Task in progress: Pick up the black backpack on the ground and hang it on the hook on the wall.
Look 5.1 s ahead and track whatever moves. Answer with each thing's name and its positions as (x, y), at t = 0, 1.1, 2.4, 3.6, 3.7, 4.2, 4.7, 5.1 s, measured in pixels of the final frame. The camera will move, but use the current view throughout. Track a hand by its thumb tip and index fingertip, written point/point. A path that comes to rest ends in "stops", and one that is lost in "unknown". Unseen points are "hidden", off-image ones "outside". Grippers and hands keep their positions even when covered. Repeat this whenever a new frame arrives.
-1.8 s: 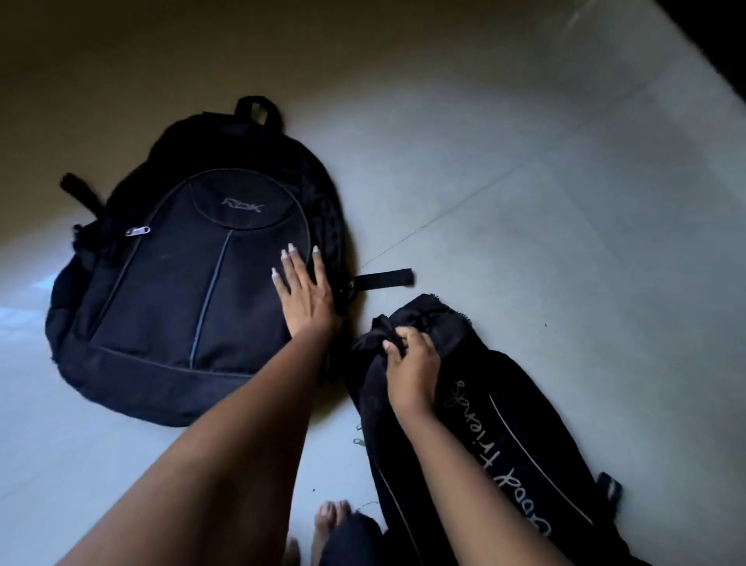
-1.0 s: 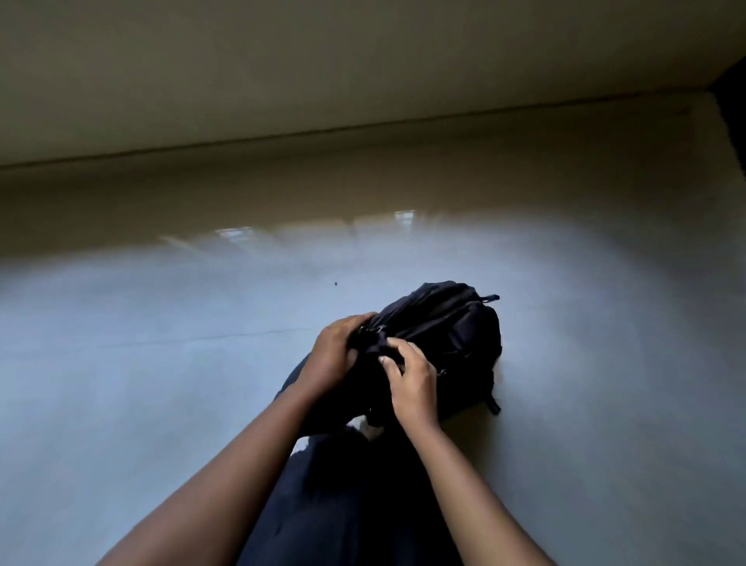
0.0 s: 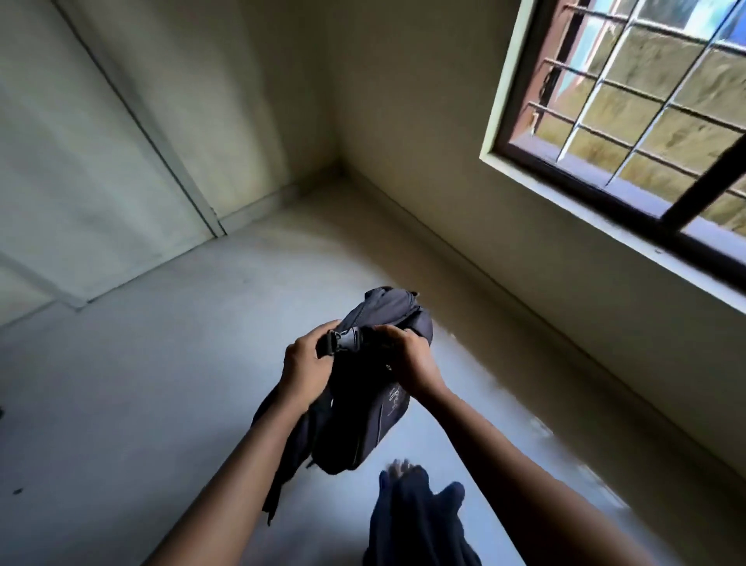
black backpack: (294, 438) (218, 210) (223, 180) (221, 189) (229, 180) (242, 76) outside outside
black "Good Friends" handbag: (373, 385) (275, 189) stops
left hand: (323, 359)/(337, 323) (219, 151)/(230, 145) (188, 137)/(187, 145) (199, 132)/(211, 122) (202, 113)/(213, 111) outside outside outside
right hand: (381, 352)/(369, 334) (245, 158)/(249, 160) (181, 139)/(195, 152) (198, 115)/(196, 122) (203, 98)/(201, 107) outside outside outside

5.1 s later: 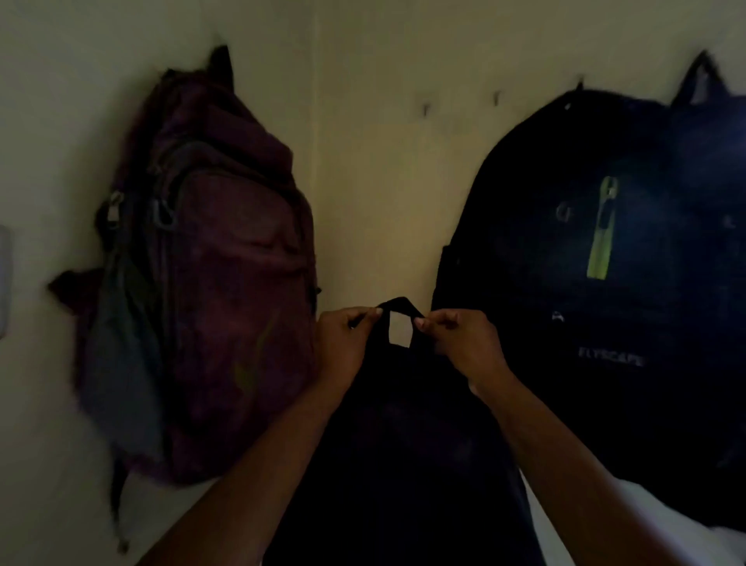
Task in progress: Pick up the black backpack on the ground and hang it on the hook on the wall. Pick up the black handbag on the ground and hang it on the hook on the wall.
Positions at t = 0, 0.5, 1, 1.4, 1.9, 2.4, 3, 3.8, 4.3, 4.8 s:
black backpack: (402, 473) (423, 319) (433, 230) (434, 203) (429, 212) (413, 247) (385, 280) stops
left hand: (379, 308)/(378, 308) (401, 192)/(400, 200) (412, 125)/(412, 133) (410, 95)/(409, 102) (414, 124)/(409, 127) (391, 140)/(393, 141) (370, 237)/(378, 243) unknown
right hand: (417, 317)/(414, 321) (435, 195)/(438, 201) (441, 122)/(445, 122) (439, 93)/(440, 93) (432, 114)/(434, 110) (432, 137)/(441, 141) (480, 217)/(485, 240) unknown

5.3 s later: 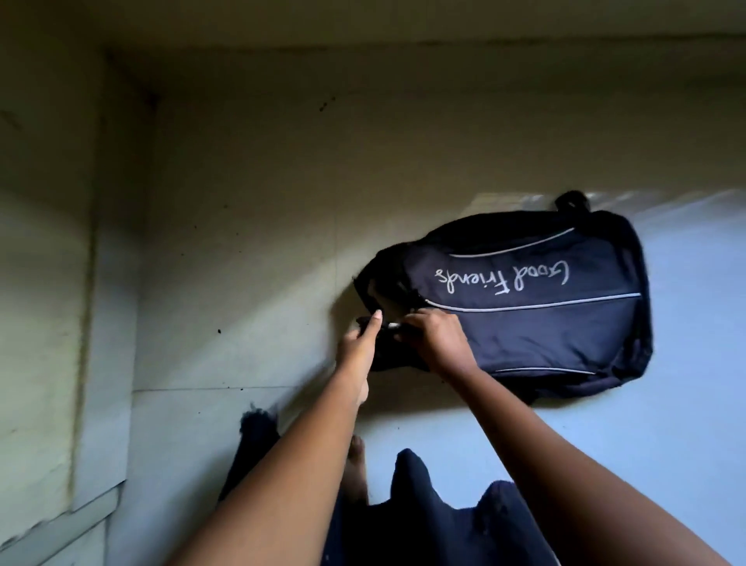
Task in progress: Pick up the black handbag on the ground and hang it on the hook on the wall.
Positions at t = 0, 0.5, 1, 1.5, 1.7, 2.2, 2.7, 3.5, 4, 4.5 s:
black "Good Friends" handbag: (513, 303) (526, 343) hidden hidden hidden hidden hidden hidden hidden hidden
left hand: (379, 314)/(387, 321) (530, 263)/(548, 260) unknown
right hand: (395, 333)/(401, 328) (618, 316)/(564, 286) unknown

